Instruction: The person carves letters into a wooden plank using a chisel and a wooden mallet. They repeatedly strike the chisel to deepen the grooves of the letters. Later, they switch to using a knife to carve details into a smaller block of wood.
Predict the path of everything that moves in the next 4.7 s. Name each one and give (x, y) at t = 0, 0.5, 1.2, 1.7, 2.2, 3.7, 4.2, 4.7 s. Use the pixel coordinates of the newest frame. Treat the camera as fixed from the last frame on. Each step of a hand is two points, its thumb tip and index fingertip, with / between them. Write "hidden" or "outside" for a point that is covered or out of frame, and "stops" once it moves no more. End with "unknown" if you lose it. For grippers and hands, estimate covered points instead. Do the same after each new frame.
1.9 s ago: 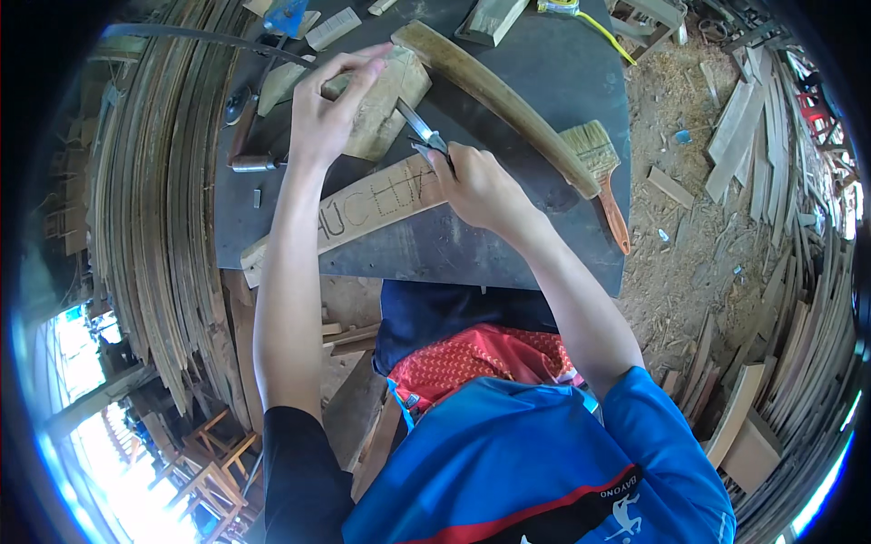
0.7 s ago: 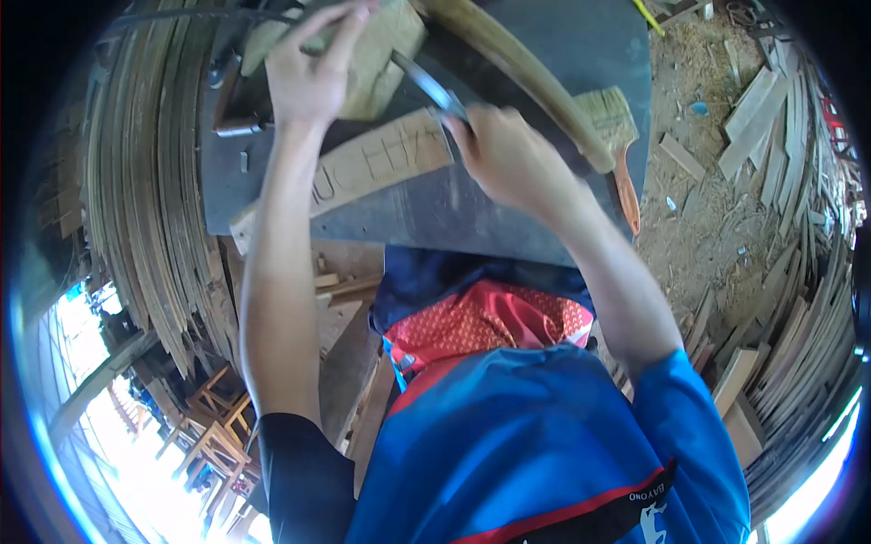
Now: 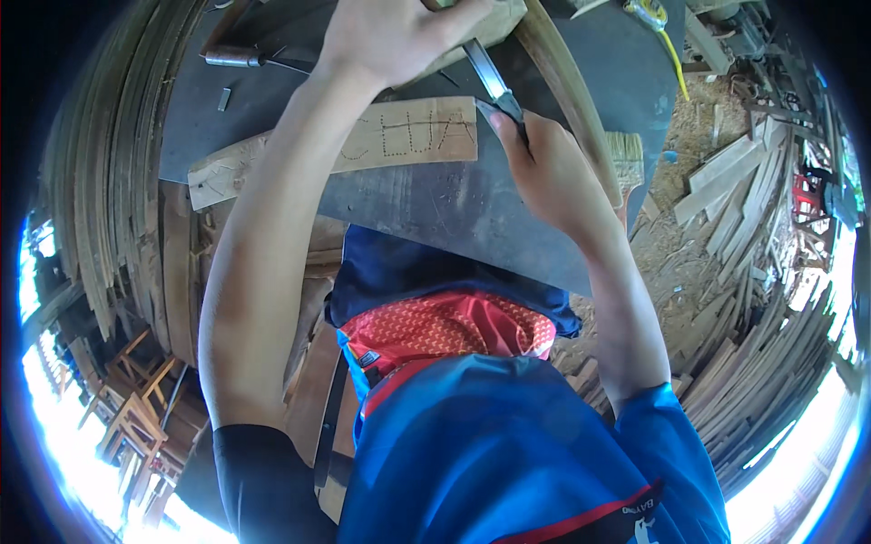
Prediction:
small angular wooden block: (470, 30) (507, 22) (487, 28) (483, 33) (482, 22) (477, 13) stops
long-bladed knife with black handle: (499, 92) (506, 75) (469, 52) (459, 46) (460, 40) (497, 83) stops
left hand: outside outside outside outside (493, 9)/outside outside outside outside
right hand: (494, 110)/(515, 143) (496, 92)/(517, 130) (465, 60)/(473, 86) (462, 58)/(467, 81) (467, 74)/(472, 74) (488, 119)/(504, 112) (532, 136)/(518, 125) (528, 130)/(503, 126)

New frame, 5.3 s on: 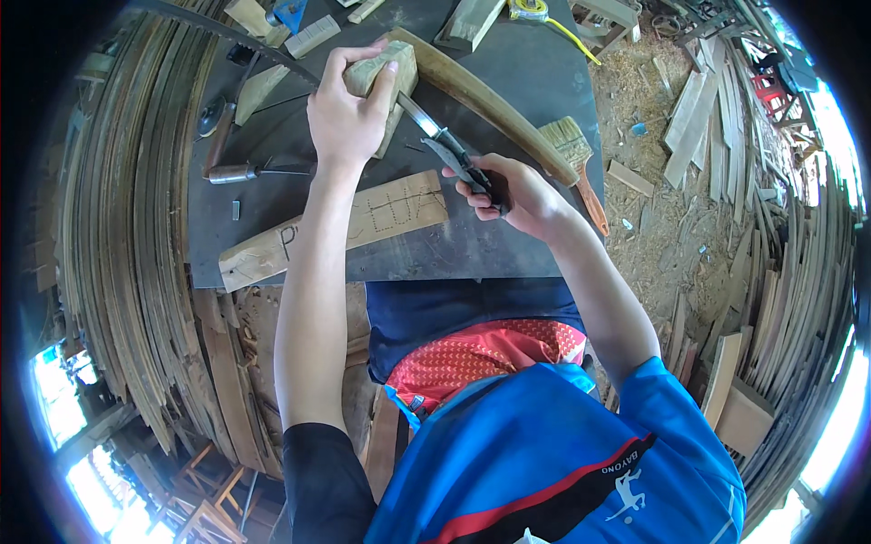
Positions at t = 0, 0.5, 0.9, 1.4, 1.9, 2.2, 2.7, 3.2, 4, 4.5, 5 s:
small angular wooden block: (389, 90) (390, 89) (389, 89) (387, 87) (384, 83) (399, 68) (395, 70) (383, 84) (394, 60) (423, 68) (386, 71)
long-bladed knife with black handle: (437, 133) (442, 129) (421, 119) (413, 117) (411, 104) (479, 140) (480, 147) (462, 143) (449, 108) (460, 119) (450, 136)
left hand: (393, 63)/(374, 54) (394, 62)/(375, 53) (389, 63)/(383, 47) (379, 66)/(378, 51) (384, 56)/(380, 42) (414, 66)/(403, 52) (414, 62)/(402, 48) (385, 51)/(382, 37) (414, 52)/(402, 42) (443, 67)/(428, 52) (376, 45)/(368, 35)
right hand: (474, 160)/(450, 177) (461, 156)/(475, 161) (433, 139)/(455, 151) (423, 139)/(443, 151) (423, 128)/(444, 140) (500, 160)/(516, 175) (489, 163)/(510, 176) (477, 168)/(498, 181) (455, 124)/(476, 134) (468, 139)/(477, 148) (463, 178)/(488, 179)

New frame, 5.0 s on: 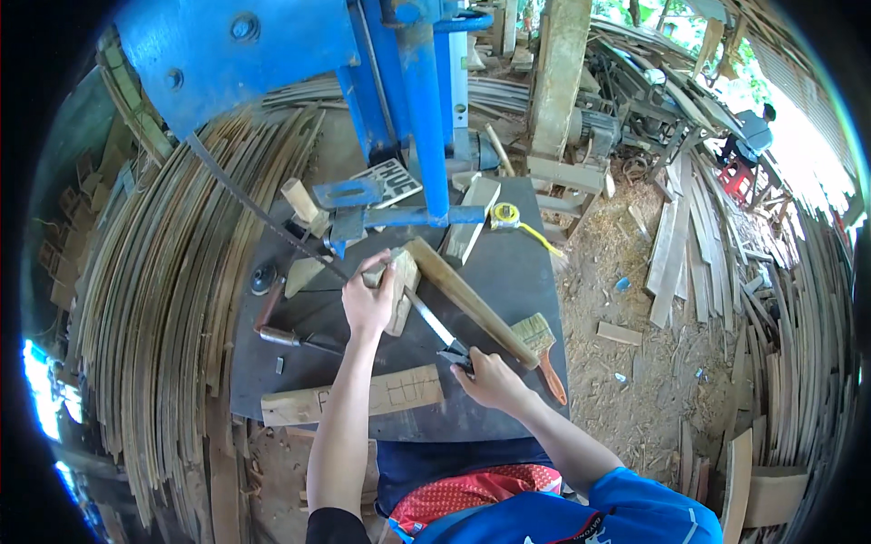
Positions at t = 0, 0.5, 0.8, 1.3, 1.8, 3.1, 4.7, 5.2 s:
small angular wooden block: (399, 286) (387, 290) (389, 292) (401, 290) (405, 279) (414, 273) (398, 291) (406, 287)
long-bladed knife with black handle: (445, 336) (414, 313) (415, 319) (439, 334) (451, 343) (470, 334) (421, 318) (420, 310)
left hand: (392, 264)/(386, 254) (371, 261)/(366, 251) (376, 261)/(373, 252) (396, 268)/(392, 257) (414, 275)/(404, 263) (427, 272)/(423, 261) (393, 272)/(391, 256) (402, 271)/(398, 256)
right hand: (454, 368)/(474, 367) (421, 338)/(437, 340) (424, 343)/(436, 343) (445, 358)/(458, 362) (460, 371)/(474, 375) (480, 364)/(498, 365) (427, 344)/(441, 347) (422, 322)/(436, 328)

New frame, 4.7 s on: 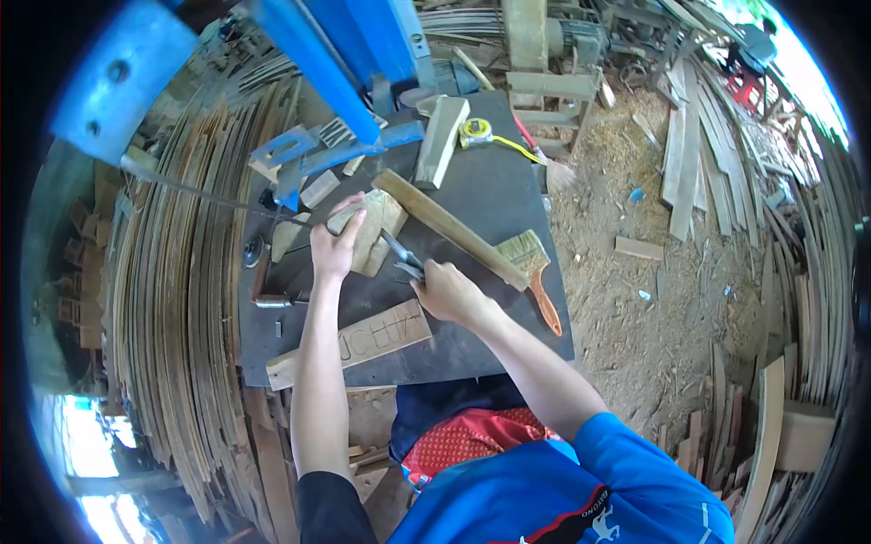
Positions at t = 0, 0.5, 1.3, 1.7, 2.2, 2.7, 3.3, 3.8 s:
small angular wooden block: (372, 230) (377, 224) (375, 218) (370, 228) (370, 231) (367, 233) (363, 208) (333, 261)
long-bladed knife with black handle: (403, 253) (404, 245) (442, 262) (430, 270) (442, 284) (445, 302) (474, 301) (452, 301)
left hand: (361, 211)/(359, 196) (369, 208)/(365, 195) (379, 210)/(375, 195) (364, 209)/(361, 196) (354, 204)/(349, 193) (351, 205)/(344, 195) (370, 208)/(368, 204) (331, 275)/(325, 265)
right hand: (412, 279)/(430, 280) (407, 257)/(424, 260) (459, 294)/(476, 289) (444, 297)/(463, 295) (456, 310)/(475, 311) (466, 332)/(487, 330) (487, 337)/(497, 335) (467, 339)/(483, 336)

